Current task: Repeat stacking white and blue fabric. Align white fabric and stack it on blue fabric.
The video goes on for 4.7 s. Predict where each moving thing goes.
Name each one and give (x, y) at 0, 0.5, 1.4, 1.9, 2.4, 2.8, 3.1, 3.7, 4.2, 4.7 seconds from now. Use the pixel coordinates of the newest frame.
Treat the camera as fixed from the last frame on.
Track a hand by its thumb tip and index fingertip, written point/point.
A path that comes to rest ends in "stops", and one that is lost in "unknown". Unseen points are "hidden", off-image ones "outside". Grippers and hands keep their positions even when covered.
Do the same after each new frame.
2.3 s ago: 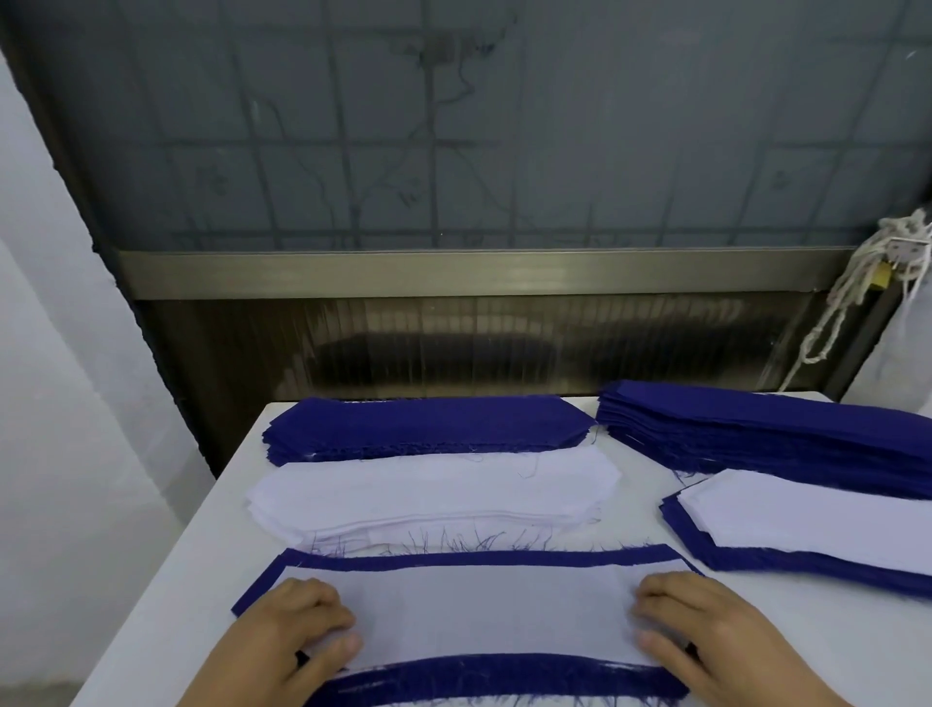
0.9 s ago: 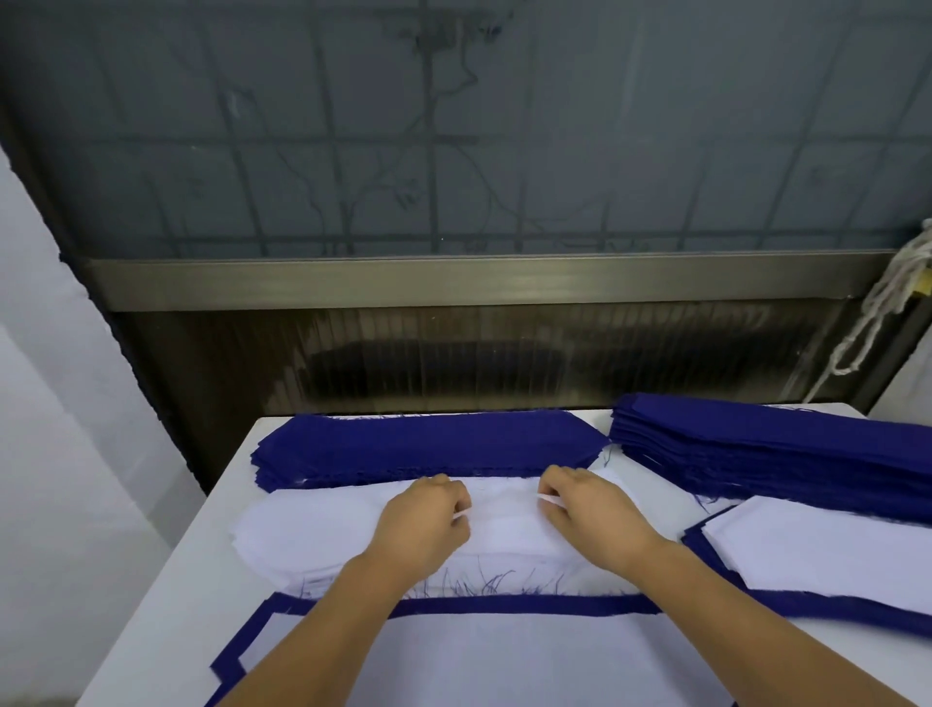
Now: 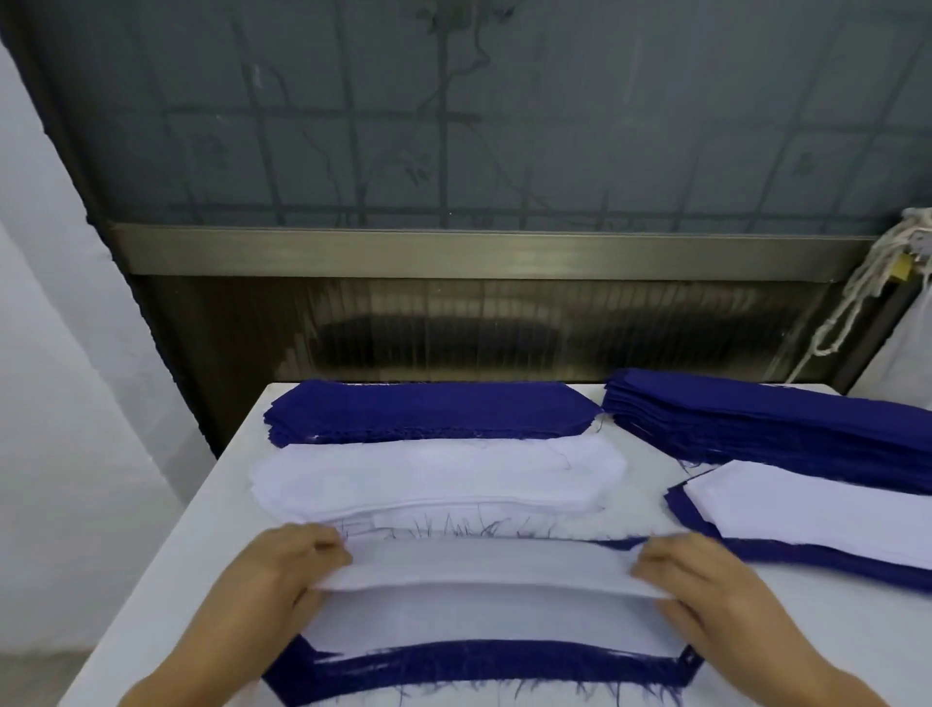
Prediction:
white fabric piece: (484, 566) (489, 602) (497, 595) (497, 595) (497, 595) (497, 595) (497, 595) (497, 595) hidden hidden
blue fabric piece: (434, 405) (434, 405) (434, 405) (435, 407) (439, 409) (434, 403) (450, 400) (486, 508) (486, 592) (485, 599)
left hand: (317, 590)/(347, 569) (370, 608)/(372, 603) (446, 429)/(452, 417) (475, 415)/(463, 407) (456, 406)/(455, 410) (342, 405)/(343, 402) (338, 414)/(346, 407) (327, 516)/(338, 516) (342, 616)/(343, 624) (393, 600)/(381, 596)
right hand: (654, 573)/(634, 572) (629, 622)/(614, 605) (545, 420)/(540, 408) (530, 402)/(536, 413) (525, 408)/(530, 406) (539, 400)/(532, 396) (575, 414)/(565, 414) (666, 523)/(645, 522) (645, 627)/(627, 621) (631, 599)/(635, 599)

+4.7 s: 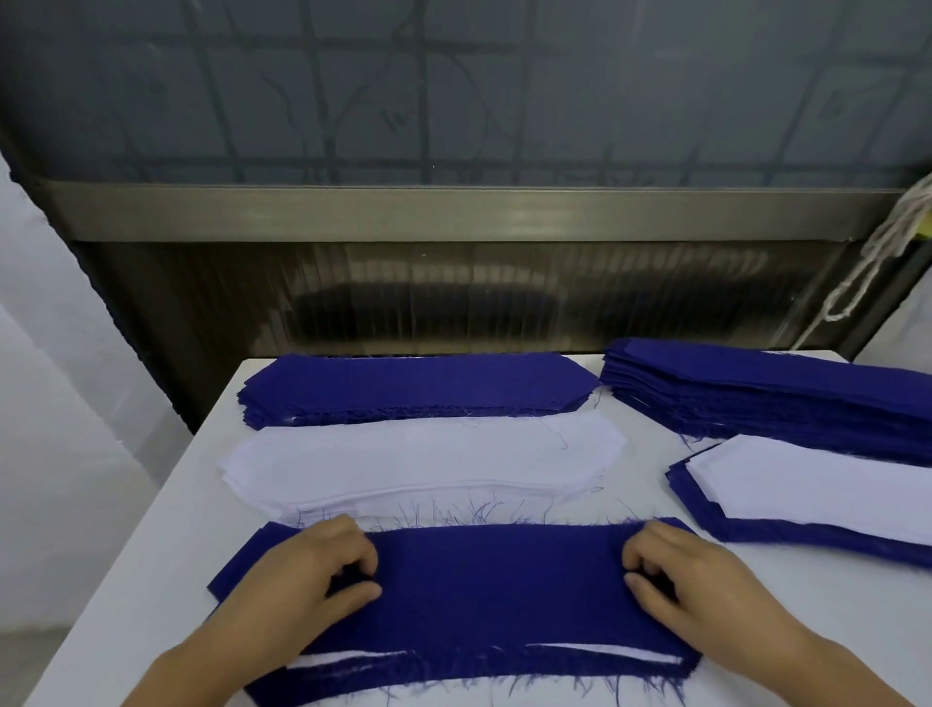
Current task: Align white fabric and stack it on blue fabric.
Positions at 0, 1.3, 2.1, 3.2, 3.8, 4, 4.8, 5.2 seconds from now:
blue fabric piece: (422, 382) (423, 382) (422, 375) (476, 573) (476, 585) (486, 580) stops
left hand: (378, 594)/(364, 592) (456, 385)/(452, 384) (316, 381)/(323, 374) (280, 636)/(315, 607) (364, 596)/(348, 584) (302, 606)/(286, 595) (509, 469)/(491, 452) (484, 441)/(479, 451)
right hand: (631, 586)/(636, 587) (521, 365)/(533, 379) (534, 374)/(527, 373) (654, 592)/(631, 601) (609, 600)/(622, 585) (656, 591)/(674, 582) (540, 434)/(541, 448) (527, 452)/(540, 445)

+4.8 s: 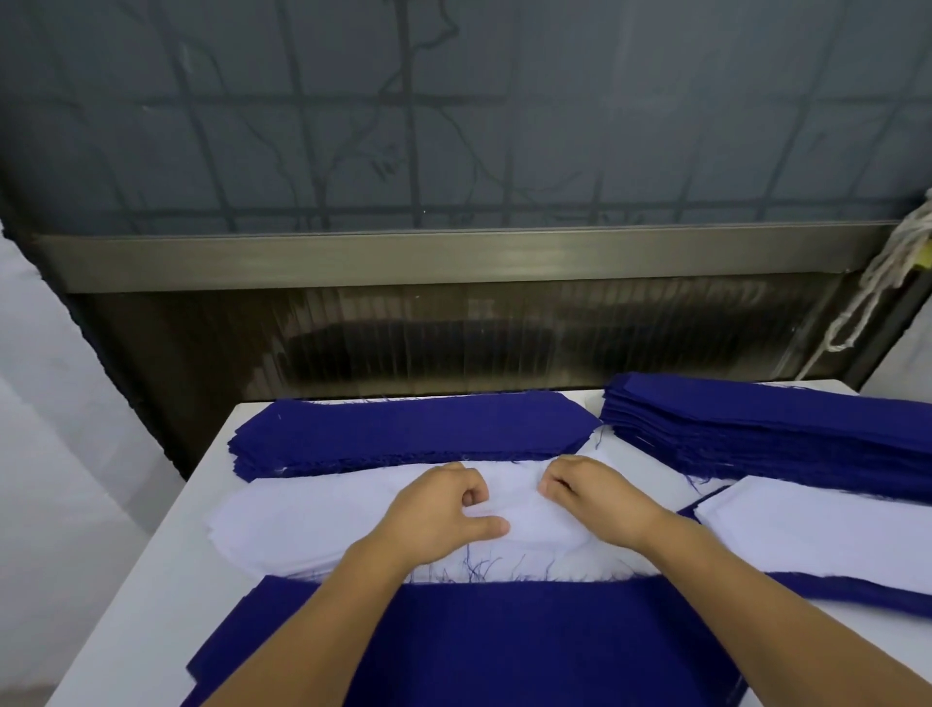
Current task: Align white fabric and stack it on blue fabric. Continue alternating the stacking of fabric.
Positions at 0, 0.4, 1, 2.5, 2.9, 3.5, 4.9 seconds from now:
white fabric piece: (425, 509) (424, 508) (424, 495) (481, 647) stops
left hand: (508, 522)/(488, 502) (481, 490)/(476, 501) (286, 508)/(302, 501) outside/(320, 681) (420, 532)/(423, 531) (486, 505)/(472, 511) (425, 493)/(436, 498)
right hand: (539, 481)/(541, 495) (526, 501)/(540, 493) (552, 489)/(543, 486) (680, 687)/(662, 666) (546, 509)/(541, 497) (527, 484)/(532, 497) (540, 481)/(539, 492)

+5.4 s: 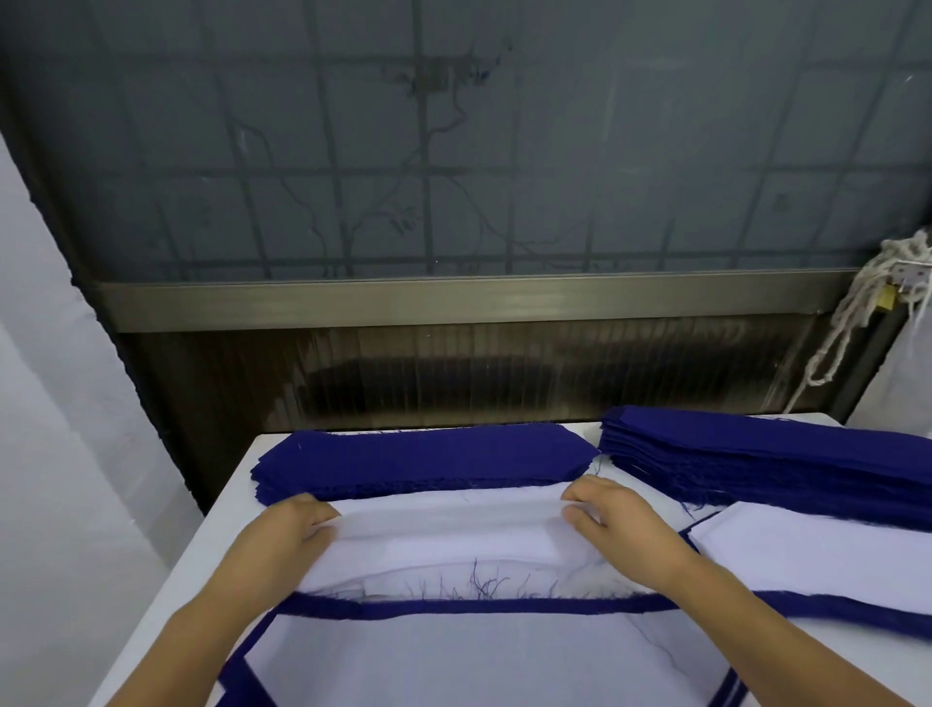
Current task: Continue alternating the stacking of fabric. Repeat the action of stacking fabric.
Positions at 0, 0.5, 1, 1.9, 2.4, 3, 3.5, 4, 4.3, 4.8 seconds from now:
white fabric piece: (447, 518) (489, 585) (488, 644) (493, 660) stops
blue fabric piece: (425, 456) (425, 456) (425, 456) (425, 456) (425, 456) (426, 457) (436, 453) (475, 561) (487, 584) (489, 651)
left hand: (334, 521)/(344, 509) (347, 566)/(358, 557) outside/(351, 703) (396, 545)/(403, 548) (467, 471)/(467, 463) (466, 452)/(463, 442) (362, 457)/(369, 455) (355, 559)/(369, 554) (355, 574)/(368, 572) outside
right hand: (564, 507)/(558, 508) (639, 557)/(638, 574) (661, 670)/(642, 674) (589, 549)/(592, 557) (520, 469)/(522, 462) (494, 466)/(513, 457) (533, 449)/(529, 444) (603, 560)/(595, 567) (626, 574)/(619, 584) (660, 671)/(641, 675)

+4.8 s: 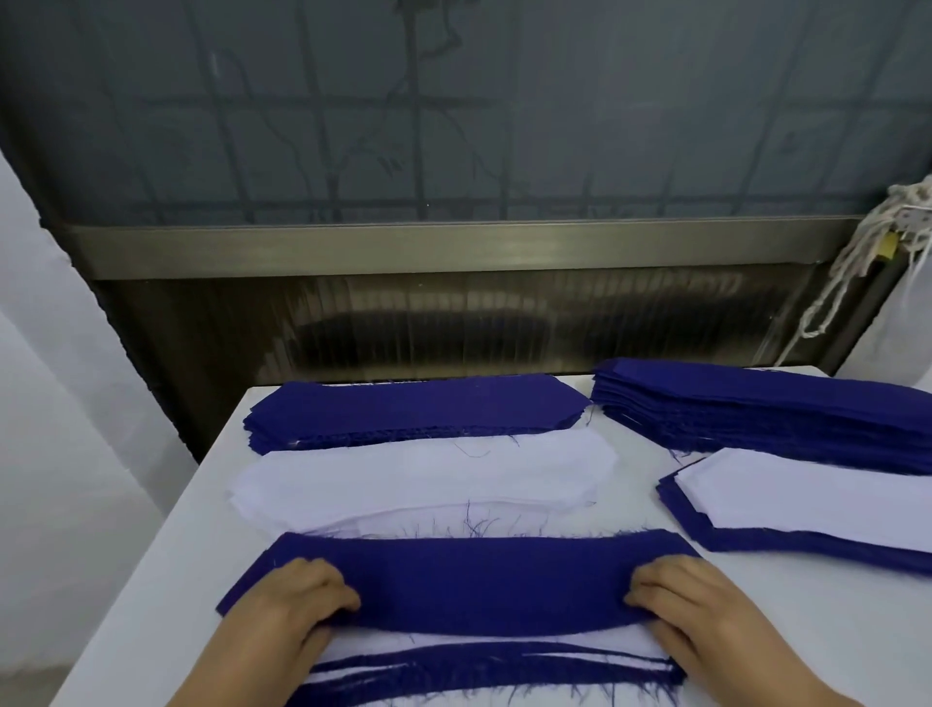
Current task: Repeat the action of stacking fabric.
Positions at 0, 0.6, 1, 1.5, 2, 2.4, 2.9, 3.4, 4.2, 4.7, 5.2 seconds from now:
blue fabric piece: (418, 404) (418, 404) (418, 404) (418, 404) (418, 406) (428, 405) (426, 405) (474, 519) (474, 596) stops
left hand: (313, 684)/(356, 641) (339, 619)/(332, 627) (423, 452)/(430, 442) (460, 416)/(459, 410) (457, 404)/(456, 398) (400, 407)/(405, 408) (320, 424)/(330, 415) (328, 508)/(344, 504) (328, 667)/(321, 656) (432, 496)/(434, 494) (499, 481)/(481, 468)
right hand: (642, 597)/(624, 602) (655, 605)/(671, 610) (548, 438)/(540, 431) (517, 414)/(520, 411) (507, 397)/(517, 406) (525, 404)/(521, 404) (546, 414)/(539, 416) (628, 501)/(617, 510) (633, 635)/(621, 625) (551, 476)/(548, 467) (529, 449)/(532, 463)

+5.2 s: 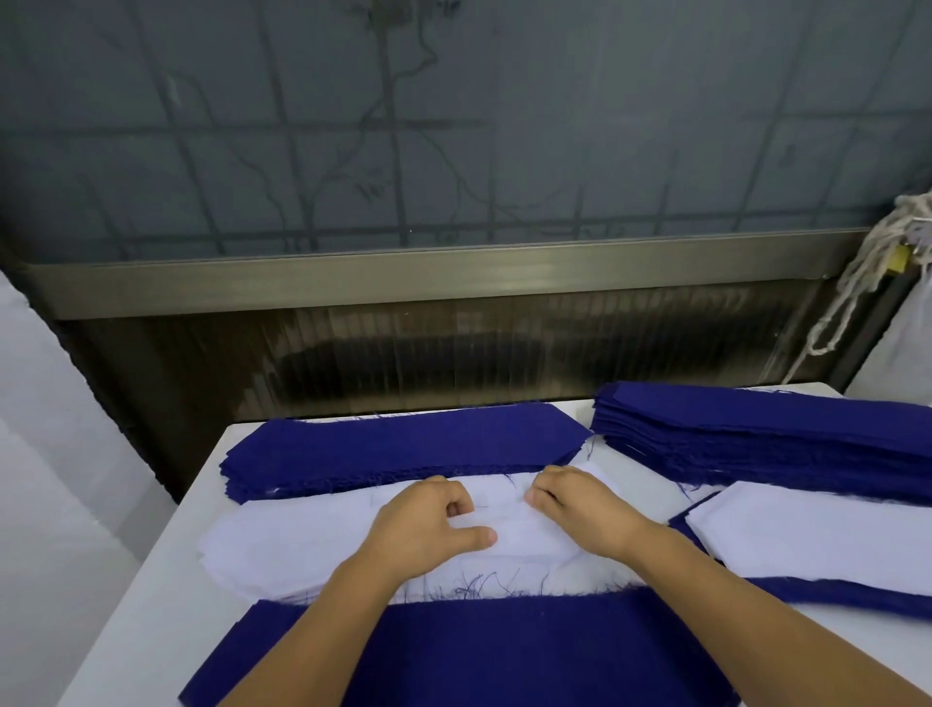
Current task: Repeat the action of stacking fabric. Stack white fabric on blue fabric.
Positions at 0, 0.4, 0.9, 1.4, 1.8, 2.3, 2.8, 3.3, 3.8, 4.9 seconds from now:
white fabric piece: (418, 522) (422, 522) (427, 513) (464, 616) (474, 543) (485, 659) (480, 666) stops
white fabric piece: hidden hidden hidden (410, 529) (410, 529) (410, 529) (410, 529) (410, 529) (415, 522) (438, 647)
left hand: (494, 531)/(475, 515) (471, 499)/(469, 504) (311, 522)/(311, 536) (300, 621)/(313, 622) (293, 574)/(309, 565) outside (327, 668)/(318, 674) (466, 533)/(465, 523) (464, 505)/(460, 512) (291, 624)/(302, 626)
right hand: (527, 490)/(530, 504) (514, 523)/(528, 505) (543, 499)/(535, 505) (626, 615)/(637, 629) (661, 537)/(645, 550) outside/(638, 685) (664, 627)/(661, 626) (530, 522)/(539, 525) (512, 501)/(533, 512) (615, 594)/(627, 612)

